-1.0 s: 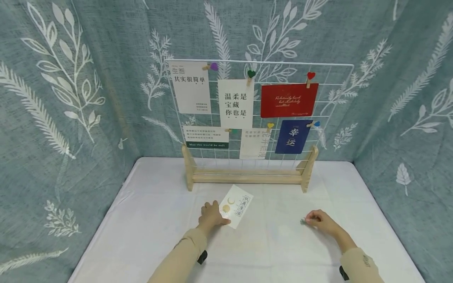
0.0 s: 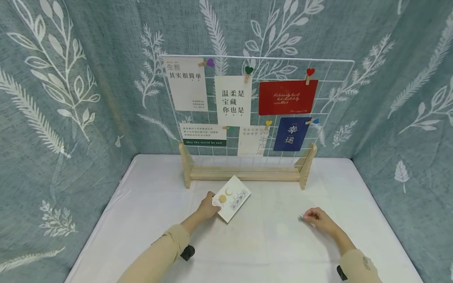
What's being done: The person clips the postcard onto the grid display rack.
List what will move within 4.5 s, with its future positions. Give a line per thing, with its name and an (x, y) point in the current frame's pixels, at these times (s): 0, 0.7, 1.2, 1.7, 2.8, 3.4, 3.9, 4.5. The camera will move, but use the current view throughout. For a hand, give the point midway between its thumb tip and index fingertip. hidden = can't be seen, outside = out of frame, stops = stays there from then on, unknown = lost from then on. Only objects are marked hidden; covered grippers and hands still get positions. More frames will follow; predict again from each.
white postcard with gold moons: (231, 198) (225, 193) (222, 188) (213, 182) (212, 177) (215, 173) (218, 170) (218, 169)
small wooden clip with teal heart: (302, 218) (300, 216) (291, 197) (288, 185) (257, 183) (246, 169) (237, 159) (233, 153)
left hand: (210, 200) (204, 197) (203, 194) (194, 192) (197, 190) (201, 184) (204, 181) (205, 181)
right hand: (293, 216) (290, 213) (279, 194) (275, 182) (243, 183) (237, 170) (230, 158) (228, 153)

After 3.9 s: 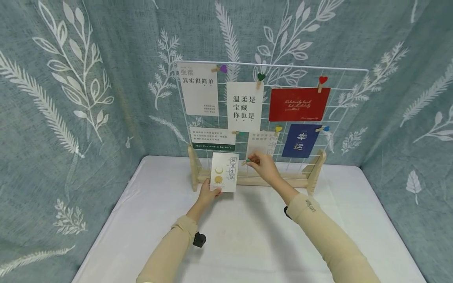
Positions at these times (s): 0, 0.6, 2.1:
right hand: (238, 161) (236, 157) (232, 150)

